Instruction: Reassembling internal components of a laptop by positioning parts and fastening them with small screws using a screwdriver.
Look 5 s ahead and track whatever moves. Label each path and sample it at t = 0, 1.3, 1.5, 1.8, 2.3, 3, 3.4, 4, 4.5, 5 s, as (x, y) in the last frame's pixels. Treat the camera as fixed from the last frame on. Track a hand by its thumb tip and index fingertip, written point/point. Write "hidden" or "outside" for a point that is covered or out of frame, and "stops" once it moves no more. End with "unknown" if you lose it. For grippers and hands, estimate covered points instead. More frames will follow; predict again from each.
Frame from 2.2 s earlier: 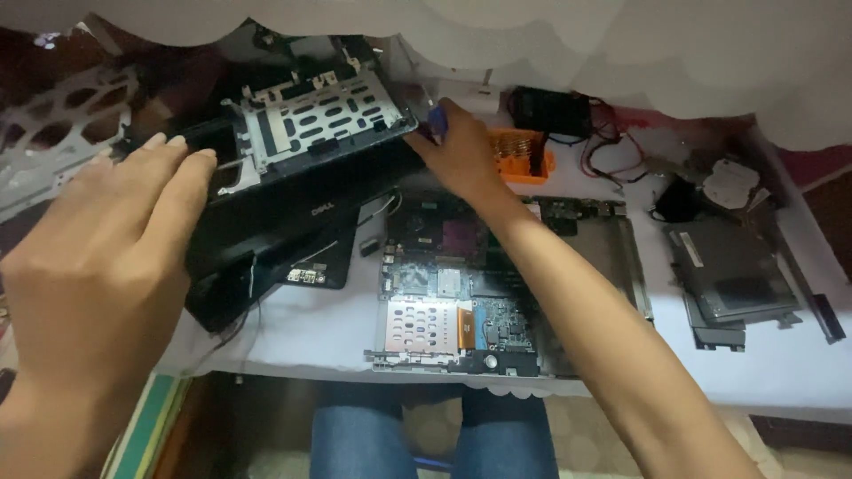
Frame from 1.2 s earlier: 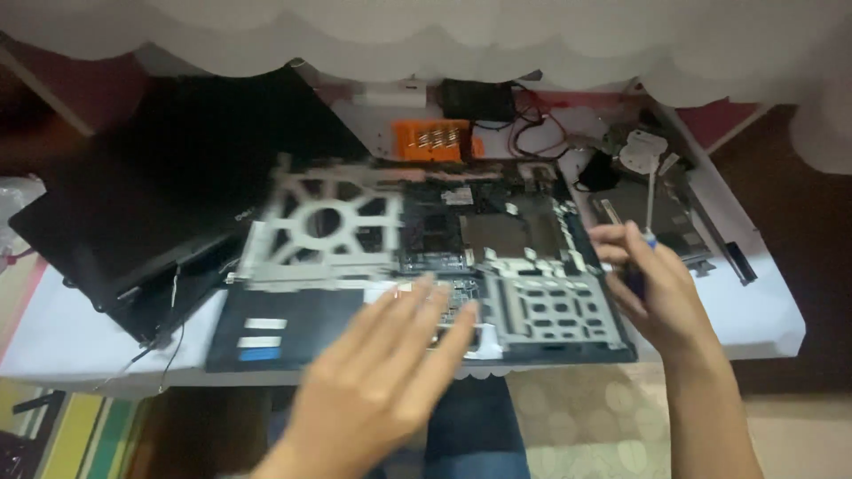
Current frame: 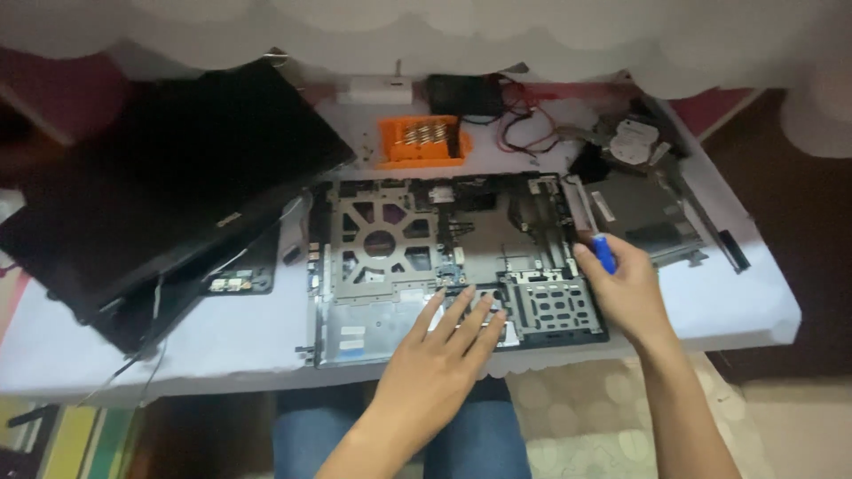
blue-handled screwdriver: (600, 245) (681, 285) (668, 271) (677, 261) (723, 274) (528, 336) (629, 290) (625, 322) (614, 324) (613, 324)
touchpad module with green circuit board: hidden (650, 271) (648, 272) (656, 272) (678, 289) (550, 260) (458, 302) (477, 307) (465, 297) (467, 297)
left hand: (478, 356)/(505, 314) (429, 304)/(427, 252) (429, 303)/(427, 253) (427, 304)/(426, 254) (424, 303)/(423, 255) (515, 241)/(525, 216) (437, 272)/(443, 248) (454, 280)/(462, 265) (441, 269)/(448, 256) (445, 269)/(452, 261)
right hand: (579, 248)/(573, 244) (625, 284)/(673, 266) (617, 275)/(672, 264) (629, 277)/(683, 257) (683, 303)/(716, 285) (588, 275)/(522, 245) (563, 305)/(567, 279) (565, 344)/(575, 292) (555, 339)/(566, 301) (553, 339)/(566, 303)

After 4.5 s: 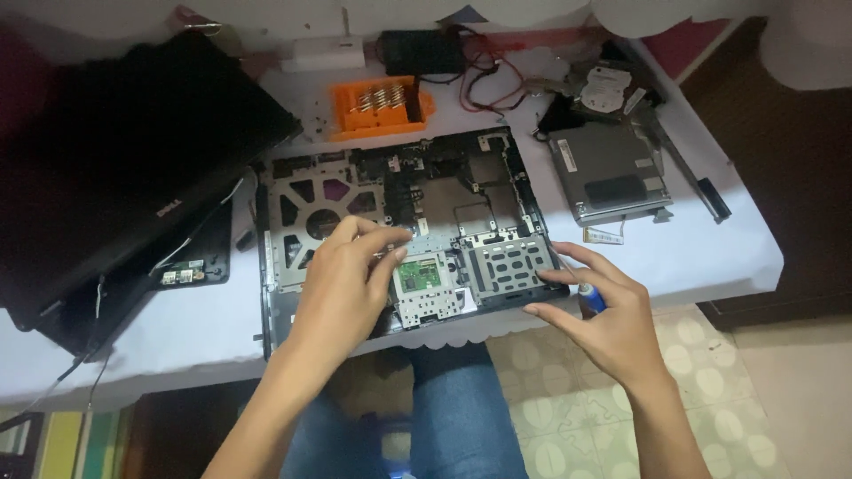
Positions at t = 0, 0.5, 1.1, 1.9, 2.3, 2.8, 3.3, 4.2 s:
left hand: (398, 251)/(407, 236) (403, 250)/(412, 240) (408, 257)/(414, 241) (435, 272)/(425, 237) (432, 264)/(430, 243) (433, 260)/(424, 241) (435, 263)/(412, 249) (437, 288)/(426, 252)

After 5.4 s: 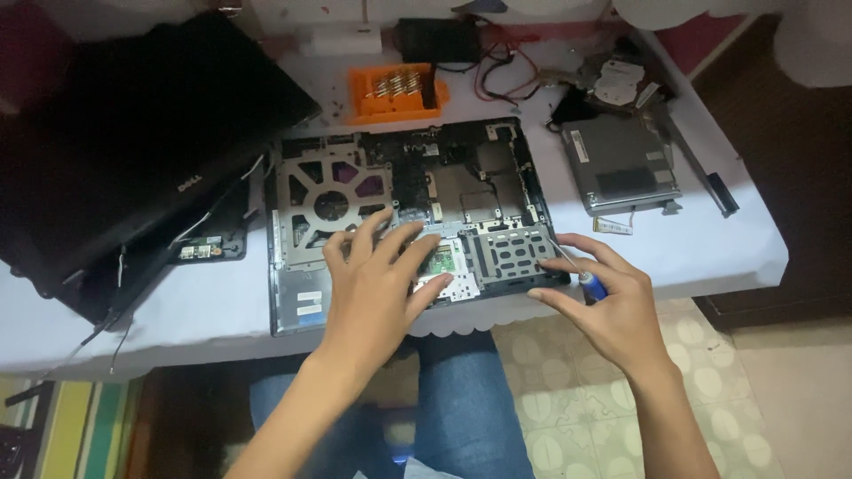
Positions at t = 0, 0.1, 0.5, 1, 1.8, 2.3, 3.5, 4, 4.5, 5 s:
blue-handled screwdriver: (588, 282) (590, 281) (613, 247) (562, 204) (462, 123) (432, 118) (439, 151) (442, 152) (440, 153) (439, 144)
black Dell laptop screen: (140, 146) (140, 146) (140, 146) (140, 146) (138, 151) (131, 157) (111, 182) (104, 175) (93, 171) (93, 158)
left hand: (446, 277)/(434, 243) (447, 280)/(434, 239) (443, 314)/(421, 243) (417, 316)/(422, 239) (255, 121)/(250, 95) (281, 127)/(240, 78) (267, 129)/(241, 93) (221, 191)/(206, 129) (234, 157)/(207, 110) (233, 142)/(198, 96)
right hand: (535, 294)/(541, 266) (537, 292)/(541, 263) (594, 237)/(596, 236) (556, 211)/(556, 193) (455, 130)/(465, 117) (430, 128)/(435, 112) (440, 159)/(440, 144) (441, 159)/(443, 144) (441, 161)/(441, 147) (434, 147)/(451, 129)

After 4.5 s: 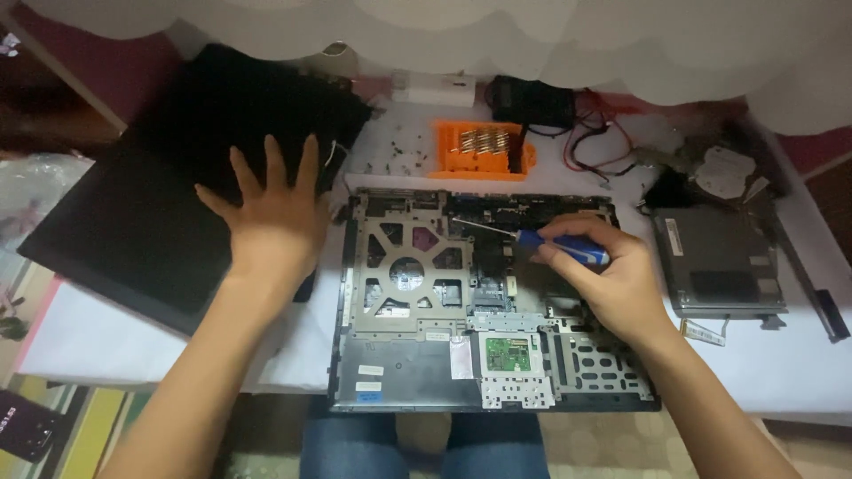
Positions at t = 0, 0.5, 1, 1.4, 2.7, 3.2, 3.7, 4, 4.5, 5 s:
blue-handled screwdriver: (546, 242) (549, 235) (474, 149) (445, 135) (446, 135) (501, 127) (518, 126) (519, 131) (543, 148) (571, 218)
tiny screw: hidden hidden hidden hidden (380, 146) (402, 127) (413, 124) (417, 132) (438, 157) (454, 240)
left hand: (324, 200)/(308, 148) (326, 184)/(302, 133) (356, 97)/(370, 75) (352, 122)/(362, 119) (377, 141)/(378, 144) (395, 126)/(398, 115) (405, 131)/(412, 124) (407, 134)/(417, 128) (434, 161)/(438, 152) (446, 257)/(461, 222)
right hand: (545, 252)/(548, 235) (544, 239)/(564, 220) (470, 158)/(491, 133) (439, 142)/(454, 123) (443, 141)/(458, 123) (501, 123)/(523, 115) (528, 121)/(546, 114) (523, 125)/(540, 118) (548, 137)/(564, 136) (571, 222)/(617, 196)

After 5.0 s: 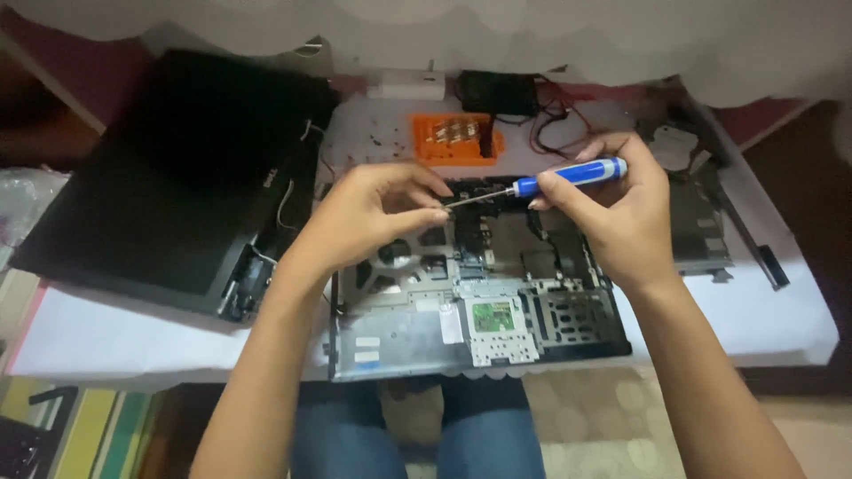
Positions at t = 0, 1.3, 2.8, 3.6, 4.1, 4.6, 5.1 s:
blue-handled screwdriver: (546, 181) (532, 366) (586, 330) (568, 323) (568, 329) (535, 369) (520, 368)
tiny screw: (446, 208) (491, 391) (474, 361) (445, 334) (454, 339) (495, 393) hidden
left hand: (440, 223)/(451, 192) (489, 402)/(496, 392) (468, 370)/(477, 358) (442, 345)/(438, 332) (447, 356)/(450, 331) (496, 404)/(506, 387) (490, 400)/(497, 390)
right hand: (546, 183)/(583, 159) (502, 380)/(526, 346) (592, 319)/(618, 306) (589, 317)/(616, 306) (587, 319)/(610, 312) (514, 375)/(534, 343) (501, 377)/(514, 352)

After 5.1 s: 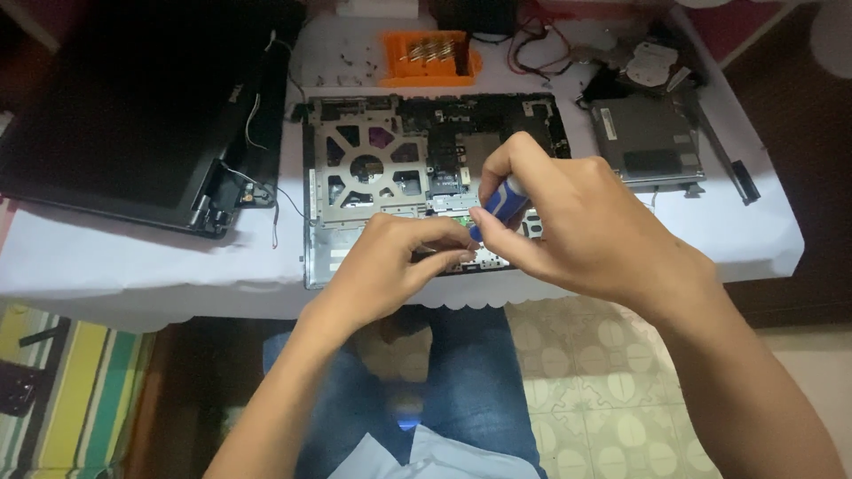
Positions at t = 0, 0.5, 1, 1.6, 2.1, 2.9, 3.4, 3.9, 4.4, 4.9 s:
laptop palmrest frame with metal plates: (439, 182) (439, 182) (439, 182) (439, 182) (439, 182) (428, 163) stops
blue-handled screwdriver: (497, 209) (492, 212) (487, 229) (492, 233) (502, 222) (485, 190) (483, 187) (482, 190) (469, 211) hidden
touchpad module with green circuit board: (471, 236) (471, 236) (471, 236) (471, 236) (471, 236) (473, 218) (477, 226) (487, 243) (487, 243) hidden
left hand: (471, 260)/(478, 254) (466, 260)/(477, 254) (428, 289)/(445, 256) (437, 271)/(443, 257) (435, 256)/(451, 246) (491, 246)/(488, 206) (487, 227)/(484, 185) (500, 214)/(489, 141) (478, 234)/(485, 172) (456, 230)/(487, 180)
right hand: (479, 221)/(491, 193) (482, 242)/(479, 191) (449, 244)/(546, 223) (484, 258)/(518, 217) (515, 242)/(519, 206) (451, 210)/(531, 180) (436, 208)/(511, 183) (493, 204)/(479, 175) (451, 230)/(473, 171) (479, 216)/(500, 200)

